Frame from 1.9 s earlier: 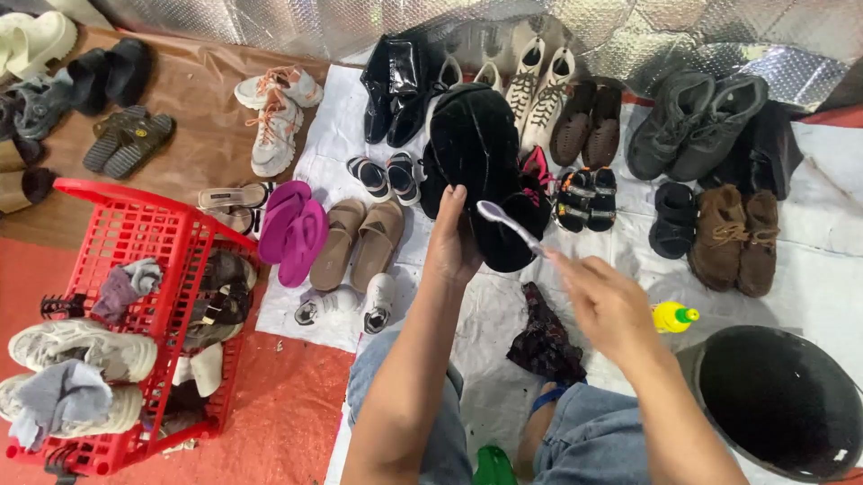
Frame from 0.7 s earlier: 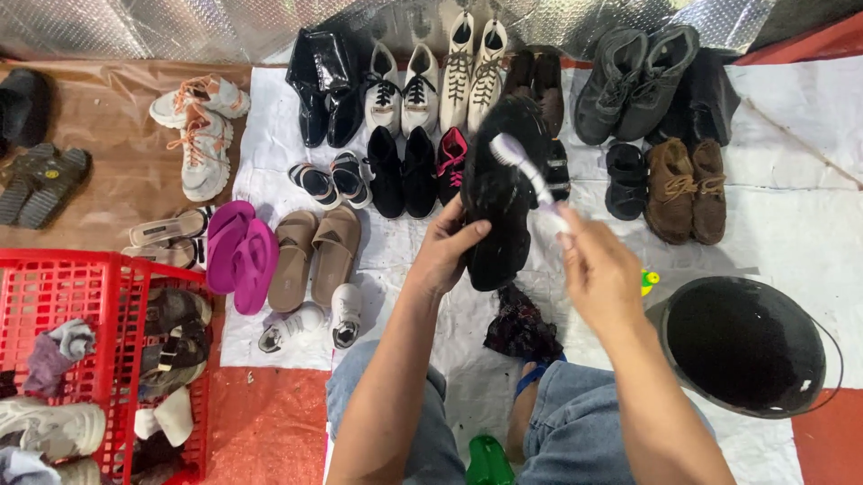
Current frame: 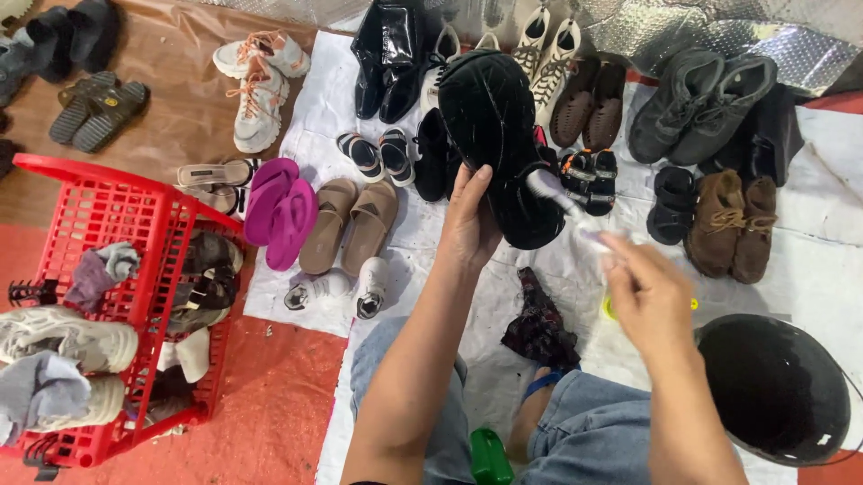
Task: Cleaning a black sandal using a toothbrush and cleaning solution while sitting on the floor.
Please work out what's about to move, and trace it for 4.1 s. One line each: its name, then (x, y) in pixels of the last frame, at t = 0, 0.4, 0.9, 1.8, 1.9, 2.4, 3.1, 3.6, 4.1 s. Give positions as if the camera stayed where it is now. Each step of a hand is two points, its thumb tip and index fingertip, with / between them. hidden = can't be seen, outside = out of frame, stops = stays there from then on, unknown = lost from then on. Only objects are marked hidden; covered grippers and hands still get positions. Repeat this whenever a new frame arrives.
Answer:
black sandal: (498, 148) (480, 146) (484, 144) (528, 181) (531, 183) (570, 203) (553, 204) (550, 191) (539, 187)
white and purple toothbrush: (577, 216) (574, 208) (545, 223) (639, 188) (602, 205) (664, 181) (594, 197) (579, 194) (621, 183)
left hand: (488, 170)/(488, 152) (468, 166)/(467, 150) (475, 173)/(473, 151) (503, 202)/(510, 174) (504, 204)/(511, 177) (551, 240)/(551, 209) (548, 238)/(543, 208) (537, 212)/(536, 193) (519, 205)/(521, 191)
right hand: (609, 257)/(601, 237) (599, 254)/(594, 232) (581, 261)/(570, 237) (651, 247)/(648, 218) (632, 263)/(628, 235) (669, 241)/(672, 208) (607, 254)/(607, 222) (601, 251)/(596, 239) (635, 237)/(633, 210)

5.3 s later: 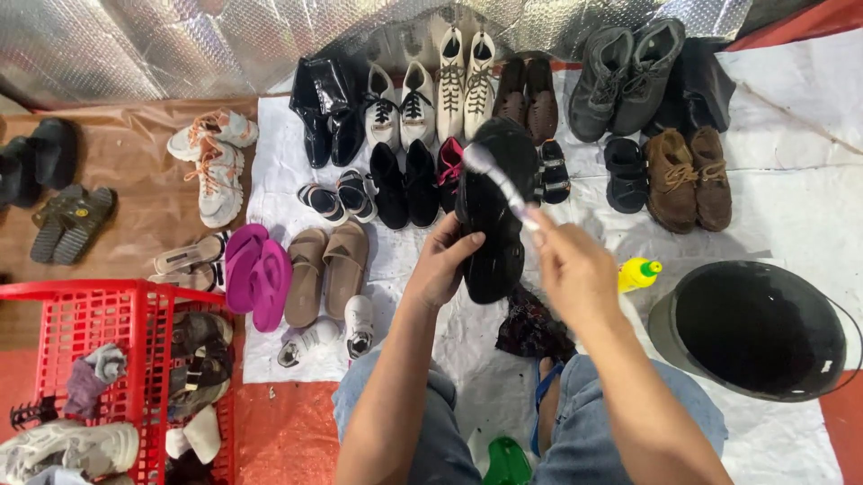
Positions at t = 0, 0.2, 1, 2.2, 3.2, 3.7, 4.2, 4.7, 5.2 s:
black sandal: (494, 209) (498, 207) (476, 198) (548, 201) (519, 251) (487, 219) (422, 178) stops
white and purple toothbrush: (514, 197) (550, 164) (512, 191) (707, 167) (606, 131) (641, 136) (475, 224) (490, 208) (476, 221)
left hand: (486, 238)/(484, 211) (485, 238)/(484, 210) (471, 214)/(467, 199) (533, 262)/(542, 237) (505, 272)/(495, 212) (470, 227)/(465, 203) (423, 195)/(394, 176) stops
right hand: (540, 234)/(529, 210) (568, 220)/(561, 187) (539, 235)/(526, 208) (610, 203)/(648, 213) (556, 210)/(589, 198) (586, 201)/(610, 208) (503, 263)/(493, 237) (513, 250)/(500, 217) (513, 264)/(490, 229)

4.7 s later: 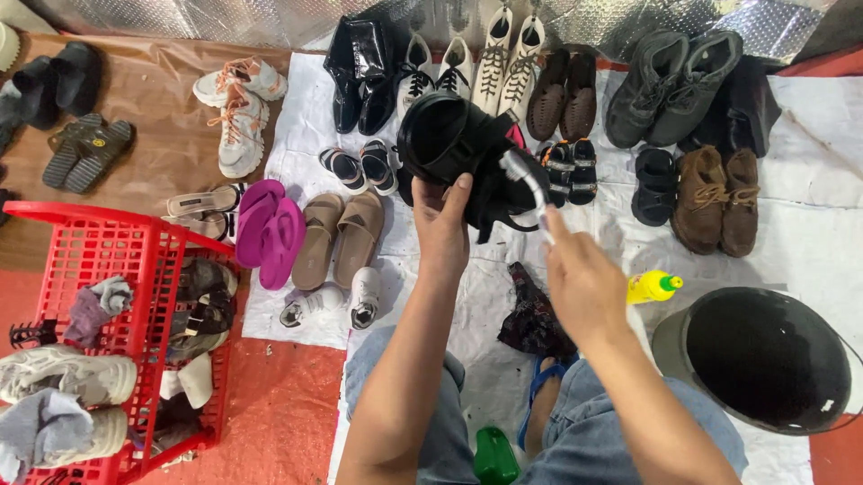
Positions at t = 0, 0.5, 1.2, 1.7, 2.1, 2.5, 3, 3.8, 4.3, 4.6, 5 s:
black sandal: (469, 156) (471, 157) (476, 165) (476, 167) (470, 174) (488, 189) (490, 197) (477, 192) (497, 203) (469, 193) (458, 189)
white and purple toothbrush: (538, 198) (522, 210) (534, 211) (598, 182) (598, 219) (569, 247) (565, 217) (551, 218) (573, 192) (547, 214) (544, 220)
left hand: (470, 176)/(437, 151) (468, 179)/(438, 155) (459, 180)/(445, 161) (433, 178)/(433, 157) (411, 174)/(433, 184) (432, 173)/(469, 182) (441, 160)/(471, 176) (429, 163)/(459, 171) (446, 168)/(479, 175) (415, 170)/(449, 172) (397, 175)/(431, 176)
right hand: (555, 244)/(548, 209) (552, 258)/(535, 220) (562, 248)/(546, 219) (612, 231)/(605, 198) (629, 255)/(622, 223) (598, 270)/(584, 245) (585, 247)/(585, 227) (576, 246)/(572, 228) (585, 232)/(586, 211) (563, 249)/(564, 227) (562, 256)/(560, 233)

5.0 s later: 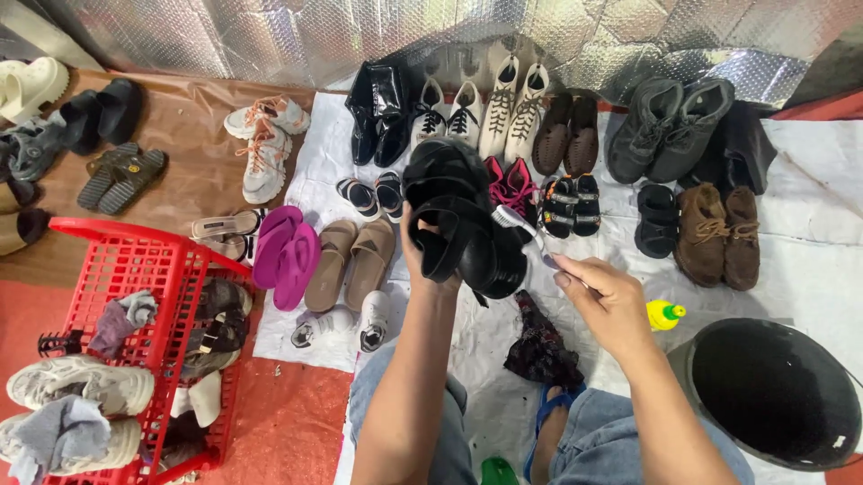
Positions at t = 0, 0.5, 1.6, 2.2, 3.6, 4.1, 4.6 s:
black sandal: (461, 216) (445, 215) (599, 159) (559, 176) (483, 166) (482, 167) (476, 163)
white and purple toothbrush: (541, 244) (547, 246) (682, 215) (644, 213) (548, 231) (575, 223) (582, 209)
left hand: (405, 202)/(436, 203) (386, 208)/(413, 204) (523, 191)/(525, 160) (530, 209)/(516, 184) (511, 195)/(460, 172) (508, 197)/(458, 177) (508, 192)/(450, 173)
right hand: (559, 278)/(556, 256) (564, 275)/(559, 255) (642, 231)/(632, 253) (611, 234)/(611, 254) (576, 263)/(567, 240) (597, 260)/(594, 236) (590, 250)/(594, 232)

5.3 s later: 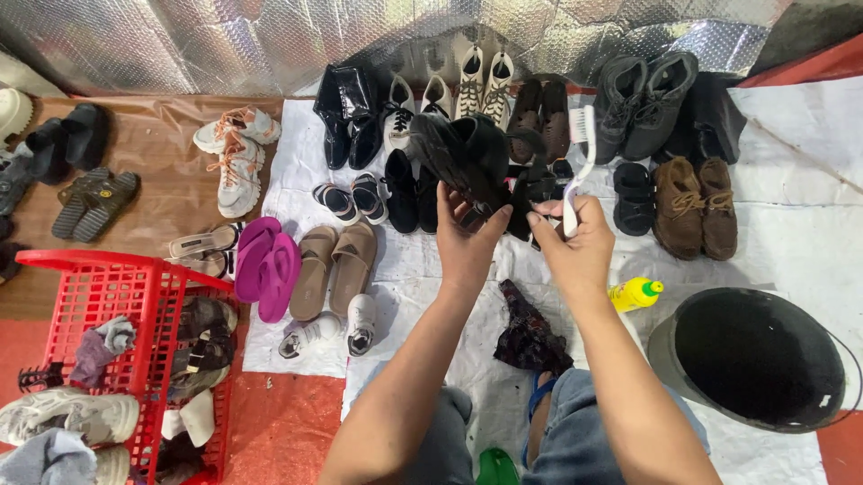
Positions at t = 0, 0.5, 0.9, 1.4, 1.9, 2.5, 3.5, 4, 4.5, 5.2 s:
black sandal: (472, 171) (446, 163) (507, 177) (529, 219) (518, 233) (460, 175) (454, 164) (470, 167) (508, 168) (450, 153)
white and purple toothbrush: (578, 175) (562, 189) (684, 157) (627, 181) (674, 129) (646, 152) (605, 210) (574, 254) (563, 202) (571, 232)
left hand: (512, 209)/(444, 176) (476, 195)/(407, 170) (505, 234)/(478, 176) (518, 263)/(506, 210) (498, 273)/(505, 241) (455, 196)/(479, 195) (453, 188)/(480, 177) (447, 184)/(489, 163) (488, 195)/(512, 186) (438, 174)/(474, 162)
right hand: (531, 216)/(551, 215) (536, 246)/(543, 232) (622, 220)/(654, 198) (595, 200)/(623, 198) (613, 193)/(620, 180) (629, 206)/(626, 189) (633, 255)/(622, 223) (612, 284)/(605, 264) (578, 236)/(581, 229) (608, 266)/(603, 239)

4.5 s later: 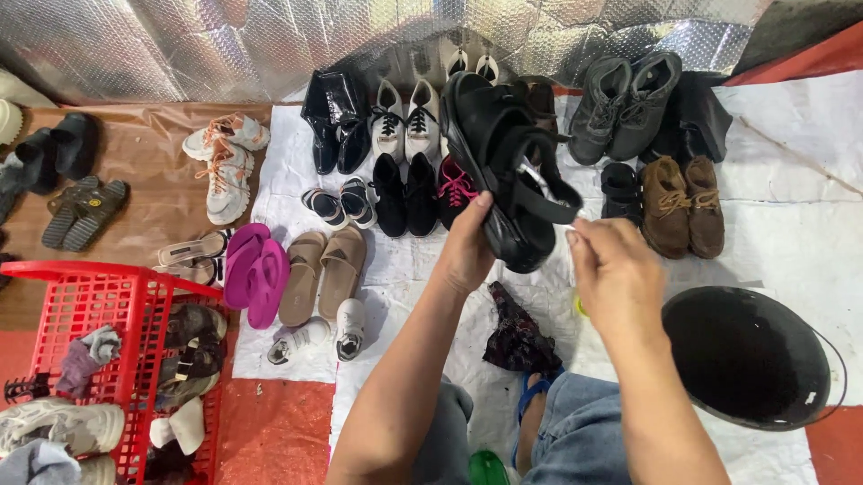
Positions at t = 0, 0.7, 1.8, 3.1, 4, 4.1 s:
black sandal: (502, 168) (443, 153) (443, 149) (516, 175) (479, 156) (465, 157)
white and purple toothbrush: (556, 202) (563, 232) (554, 226) (573, 217) (512, 197) (506, 204)
left hand: (482, 195)/(506, 186) (431, 175)/(467, 163) (443, 178)/(472, 174) (505, 207)/(485, 177) (472, 187)/(443, 169) (462, 181)/(435, 165)
right hand: (571, 236)/(573, 229) (600, 266)/(595, 239) (589, 256)/(580, 228) (602, 242)/(599, 225) (543, 249)/(527, 220) (538, 253)/(520, 227)

